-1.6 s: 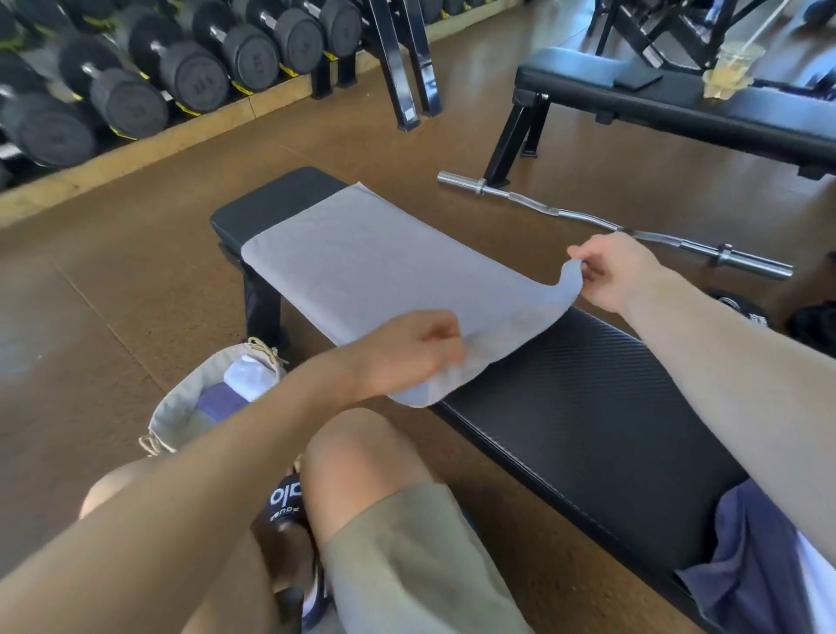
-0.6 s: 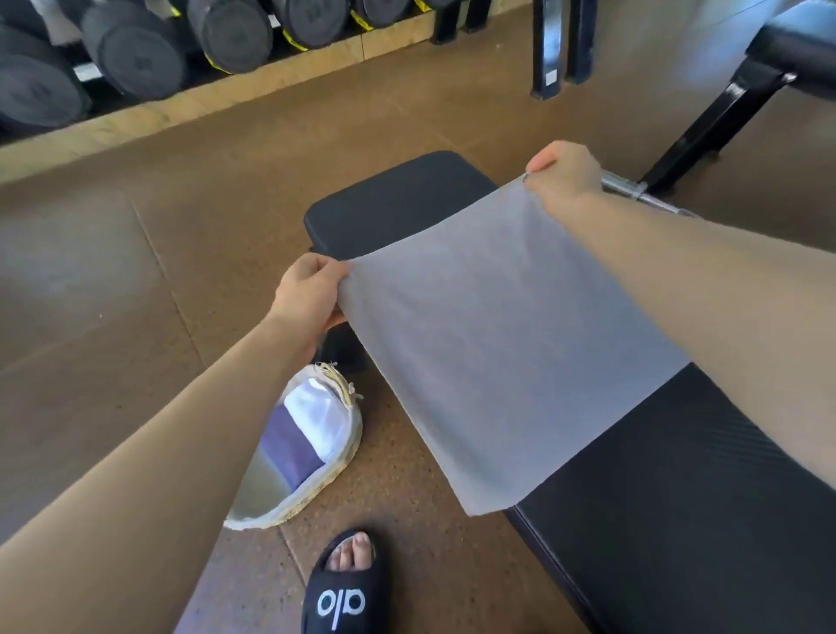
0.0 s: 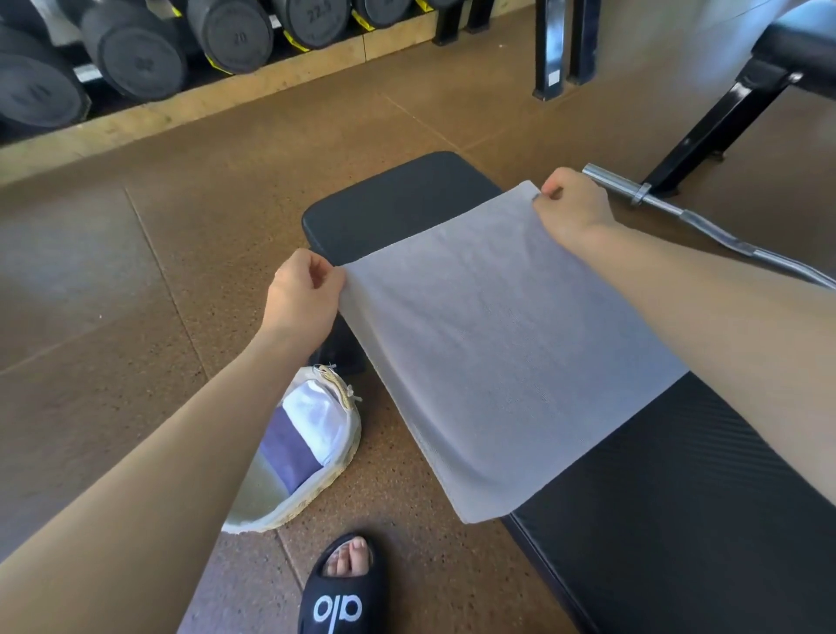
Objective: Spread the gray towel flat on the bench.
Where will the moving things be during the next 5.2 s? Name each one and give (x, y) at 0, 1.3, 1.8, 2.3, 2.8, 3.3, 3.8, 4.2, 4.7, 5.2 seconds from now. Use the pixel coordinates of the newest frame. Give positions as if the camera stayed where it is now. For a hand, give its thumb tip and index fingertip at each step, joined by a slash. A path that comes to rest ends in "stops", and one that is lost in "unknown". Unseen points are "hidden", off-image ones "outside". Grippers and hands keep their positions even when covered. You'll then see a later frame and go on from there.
gray towel: (503, 346) (490, 347) (492, 350) (483, 352) (480, 356) (487, 355) (485, 354) (483, 345) (487, 331) (502, 328)
left hand: (333, 265)/(330, 275) (331, 260)/(328, 276) (344, 256)/(344, 255) (391, 234)/(381, 235) (416, 223)/(412, 222) (398, 217)/(405, 222) (397, 224)/(390, 231) (372, 233)/(388, 220) (416, 365)/(361, 332) (450, 458)/(452, 441)
right hand: (549, 195)/(543, 200) (537, 182)/(537, 192) (533, 183)/(535, 189) (530, 184)/(533, 183) (530, 183)/(533, 184) (530, 182)/(535, 192) (530, 180)/(538, 186) (527, 175)/(522, 161) (629, 338)/(625, 320) (721, 347)/(731, 311)

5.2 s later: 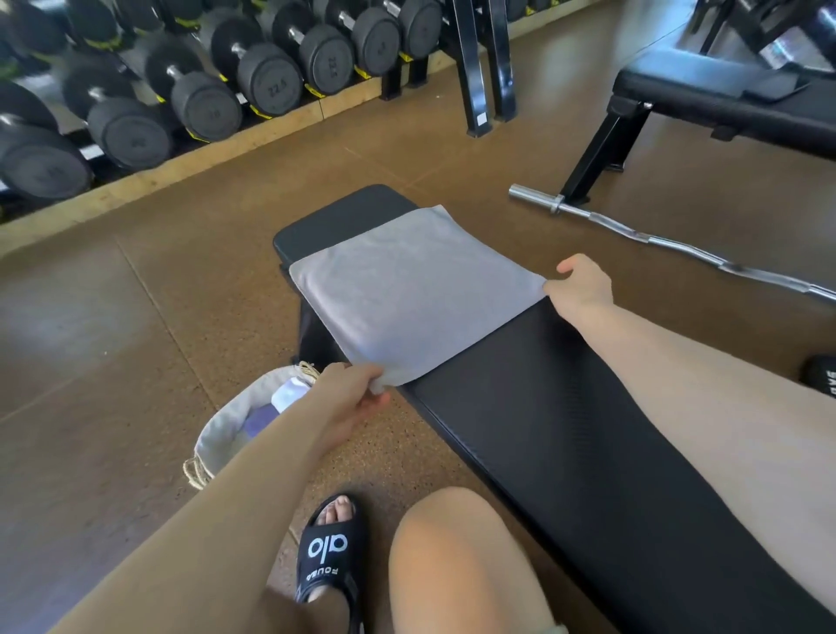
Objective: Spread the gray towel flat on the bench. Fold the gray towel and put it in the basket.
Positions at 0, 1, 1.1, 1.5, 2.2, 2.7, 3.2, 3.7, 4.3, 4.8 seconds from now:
gray towel: (411, 292) (461, 315) (459, 316) (433, 324) (433, 328) (434, 332) (426, 332) (427, 336) (460, 335) (464, 336)
left hand: (382, 376)/(385, 369) (426, 407)/(436, 401) (427, 405)/(439, 399) (407, 378)/(412, 387) (395, 289)/(370, 295) (379, 299)/(369, 264) (371, 317)/(352, 283) (370, 312)/(342, 293) (373, 304)/(350, 293) (352, 300)/(353, 295)
right hand: (555, 287)/(564, 266) (595, 299)/(610, 284) (591, 281)/(599, 259) (479, 404)/(456, 390) (472, 368)/(469, 369) (468, 403)/(464, 398) (478, 410)/(467, 413) (522, 371)/(542, 343) (546, 364)/(569, 344) (527, 393)/(562, 362)

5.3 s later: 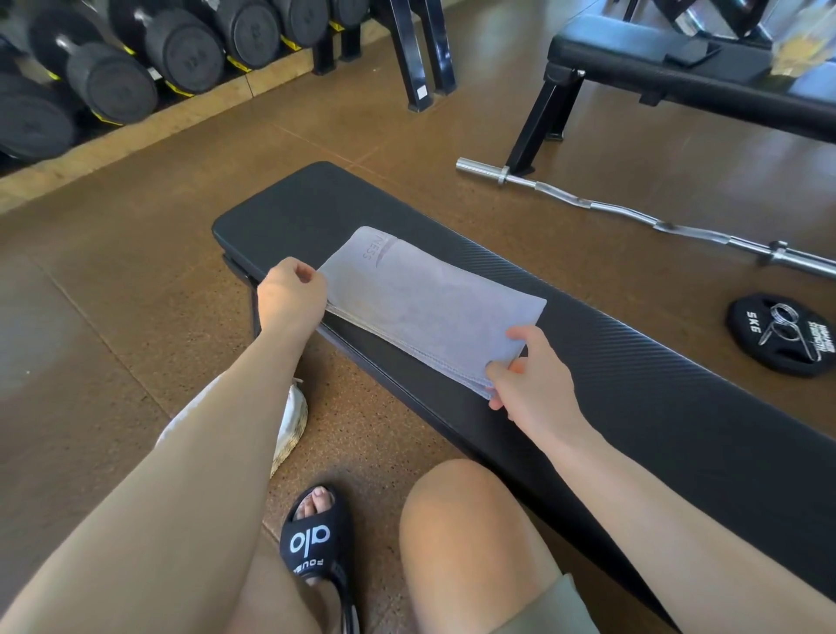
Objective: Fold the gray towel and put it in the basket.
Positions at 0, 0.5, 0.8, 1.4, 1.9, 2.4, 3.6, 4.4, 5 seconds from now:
gray towel: (428, 309) (427, 308) (428, 307) (426, 306) (425, 300) (426, 299) (422, 298) (447, 305) (451, 306)
left hand: (312, 273)/(313, 270) (305, 293)/(312, 296) (308, 293)/(304, 289) (444, 309)/(446, 272) (439, 317)/(438, 277) (437, 292)/(448, 264) (534, 357)/(501, 330) (479, 392)/(478, 375) (485, 402)/(479, 387)
right hand: (498, 365)/(503, 329) (493, 373)/(504, 337) (489, 376)/(504, 339) (490, 374)/(507, 341) (448, 304)/(460, 281) (455, 313)/(469, 280) (524, 310)/(527, 283) (553, 324)/(549, 312) (553, 329)/(541, 331)

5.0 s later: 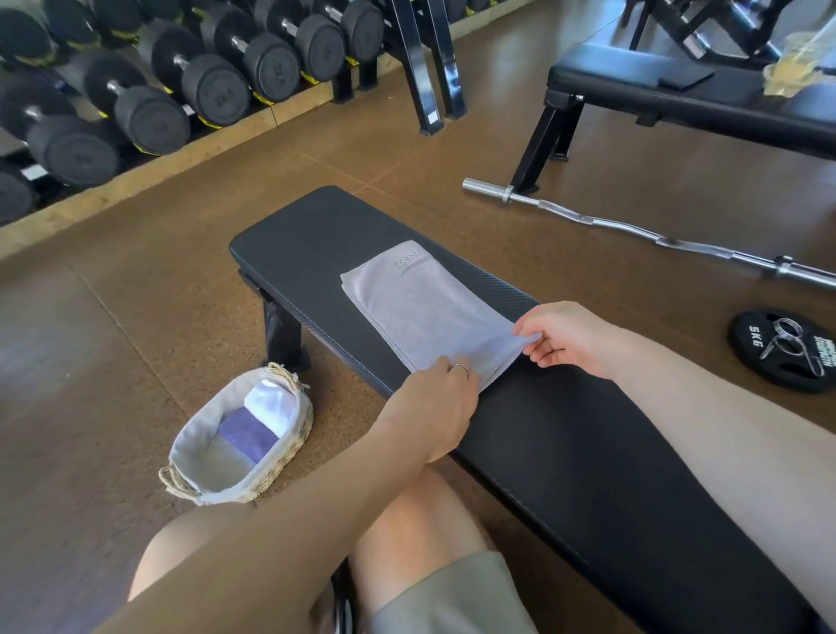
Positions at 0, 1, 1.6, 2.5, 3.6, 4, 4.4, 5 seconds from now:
gray towel: (431, 314) (428, 310) (425, 309) (413, 306) (412, 304) (415, 304) (417, 301) (411, 293)
left hand: (458, 401)/(454, 388) (445, 384)/(448, 378) (411, 352)/(409, 355) (395, 336)/(400, 346) (413, 364)/(453, 337) (403, 364)/(430, 334) (421, 372)/(420, 359) (404, 334)/(398, 320)
right hand: (525, 335)/(515, 338) (530, 332)/(513, 331) (502, 311)/(496, 310) (478, 295)/(491, 311) (494, 328)/(481, 311) (493, 324)/(476, 323) (502, 344)/(468, 321) (478, 300)/(483, 307)

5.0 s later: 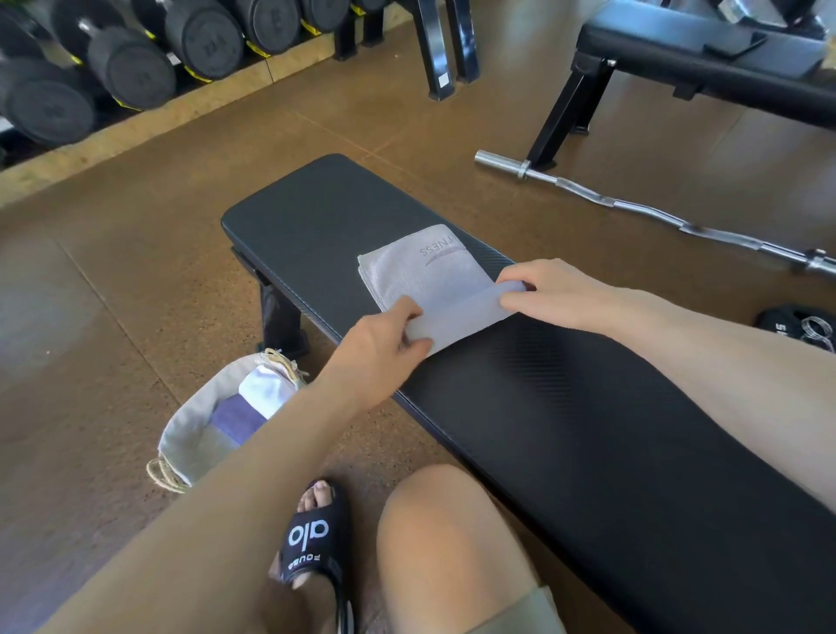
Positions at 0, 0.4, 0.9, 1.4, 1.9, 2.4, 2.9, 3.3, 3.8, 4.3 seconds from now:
gray towel: (434, 288) (430, 284) (431, 283) (424, 273) (430, 287) (435, 302) (425, 295) stops
left hand: (425, 335)/(417, 319) (397, 301)/(394, 305) (385, 315)/(413, 277) (438, 351)/(427, 307) (415, 337)/(423, 319) (414, 354)/(418, 322) (394, 292)/(387, 313) (383, 281)/(369, 311) (384, 312)/(407, 292) (395, 308)/(396, 281)
right hand: (511, 299)/(514, 306) (496, 268)/(501, 283) (494, 273)/(499, 273) (491, 298)/(473, 291) (493, 334)/(471, 301) (486, 329)/(474, 324) (464, 269)/(486, 299) (459, 262)/(485, 281) (467, 278)/(447, 275) (438, 306)/(436, 275)

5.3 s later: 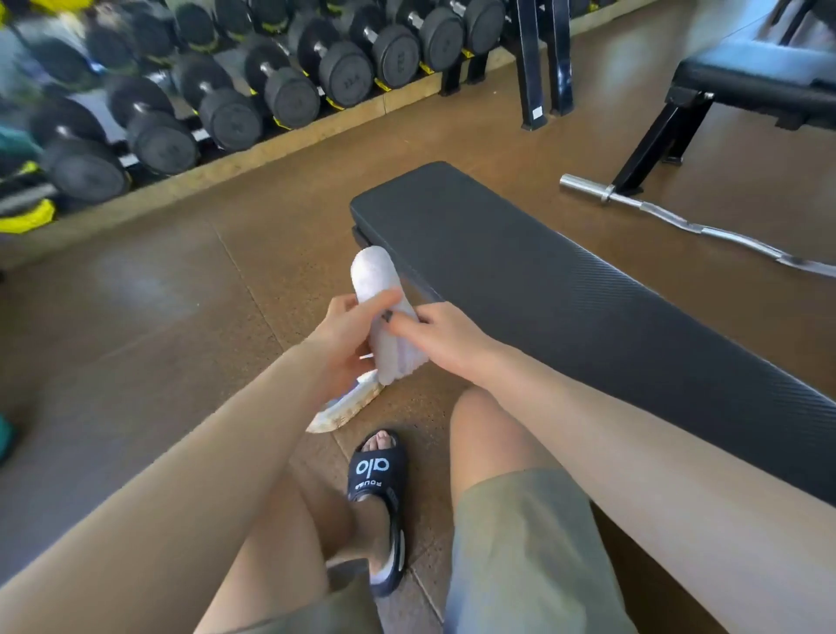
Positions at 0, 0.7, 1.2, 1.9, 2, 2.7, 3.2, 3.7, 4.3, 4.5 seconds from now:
gray towel: (387, 318) (273, 385) (306, 357) (309, 382) (308, 384) (318, 392) (320, 394) (318, 398) (318, 388) (318, 388)
left hand: (406, 294)/(383, 304) (275, 403)/(295, 356) (291, 336)/(276, 335) (305, 379)/(307, 366) (305, 390)/(314, 369) (320, 392)/(316, 375) (321, 392)/(317, 361) (323, 387)/(321, 361) (356, 337)/(360, 322) (437, 294)/(442, 291)
right hand: (387, 317)/(399, 349) (284, 390)/(289, 373) (307, 362)/(318, 363) (314, 391)/(324, 393) (314, 393)/(324, 395) (318, 397)/(327, 395) (315, 400)/(331, 395) (320, 394)/(326, 387) (372, 310)/(374, 306) (463, 268)/(462, 264)

